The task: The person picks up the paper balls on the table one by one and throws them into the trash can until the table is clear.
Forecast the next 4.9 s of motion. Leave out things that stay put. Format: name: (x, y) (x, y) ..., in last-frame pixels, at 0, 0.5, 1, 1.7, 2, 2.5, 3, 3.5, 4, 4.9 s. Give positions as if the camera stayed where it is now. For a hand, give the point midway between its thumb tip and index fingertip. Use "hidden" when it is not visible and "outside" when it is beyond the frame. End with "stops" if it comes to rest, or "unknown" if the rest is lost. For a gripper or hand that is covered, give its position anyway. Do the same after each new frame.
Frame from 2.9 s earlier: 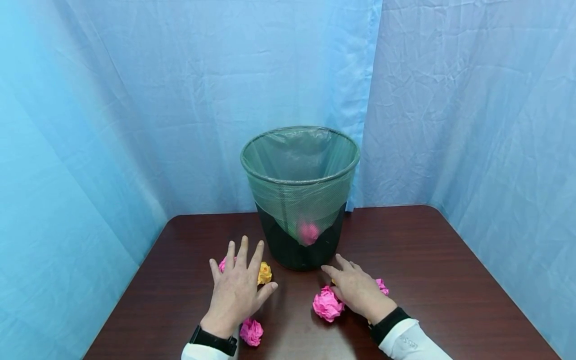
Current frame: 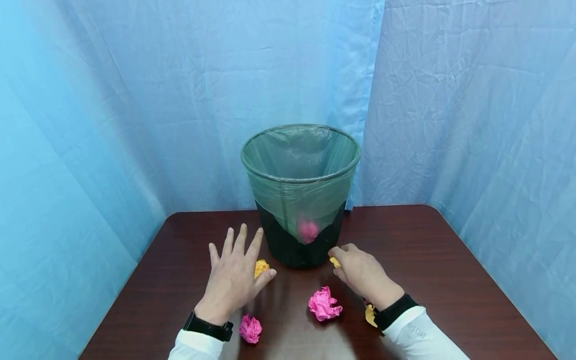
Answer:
yellow crumpled paper ball: (335, 262) (337, 249) (338, 238) (340, 226) (344, 220) (349, 210) (352, 201) (354, 193) (355, 186) hidden
right hand: (334, 264) (335, 251) (336, 239) (337, 227) (340, 222) (345, 213) (347, 203) (349, 195) (350, 189) unknown

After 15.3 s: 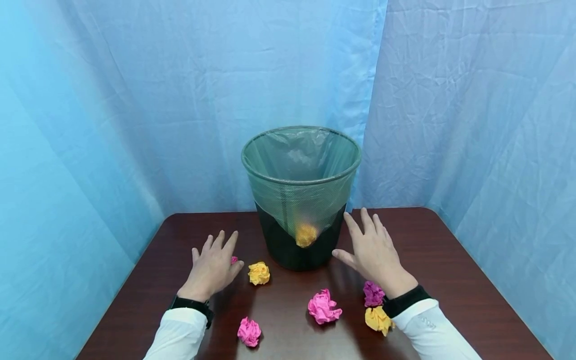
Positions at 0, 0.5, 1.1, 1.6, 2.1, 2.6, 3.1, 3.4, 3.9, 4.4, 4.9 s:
small pink crumpled paper ball: (234, 260) (234, 260) (234, 260) (234, 260) (234, 266) (233, 269) (234, 272) (234, 274) (234, 274) (233, 269) (235, 258)
left hand: (241, 247) (238, 249) (237, 256) (238, 263) (238, 266) (237, 268) (239, 272) (239, 275) (240, 276) (239, 270) (243, 257)

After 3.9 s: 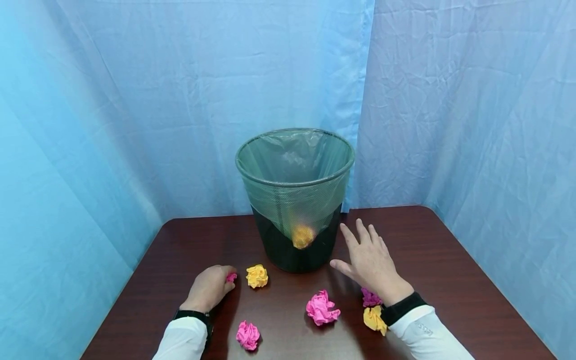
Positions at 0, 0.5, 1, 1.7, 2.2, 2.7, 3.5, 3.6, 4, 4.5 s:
small pink crumpled paper ball: (231, 277) (230, 272) (232, 261) (236, 250) (235, 245) (233, 239) (229, 227) (227, 225) (226, 218) (225, 208)
left hand: (238, 279) (237, 273) (241, 260) (245, 249) (244, 244) (242, 238) (239, 225) (238, 223) (237, 217) (235, 208)

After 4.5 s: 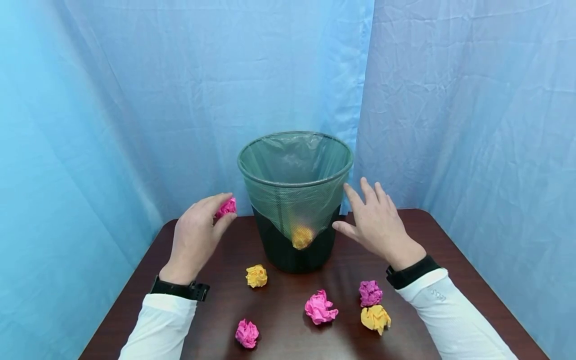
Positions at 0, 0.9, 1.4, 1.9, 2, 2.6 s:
small pink crumpled paper ball: (228, 207) (232, 190) (240, 181) (250, 172) (252, 170) hidden
left hand: (237, 207) (241, 189) (248, 181) (258, 172) (260, 170) unknown

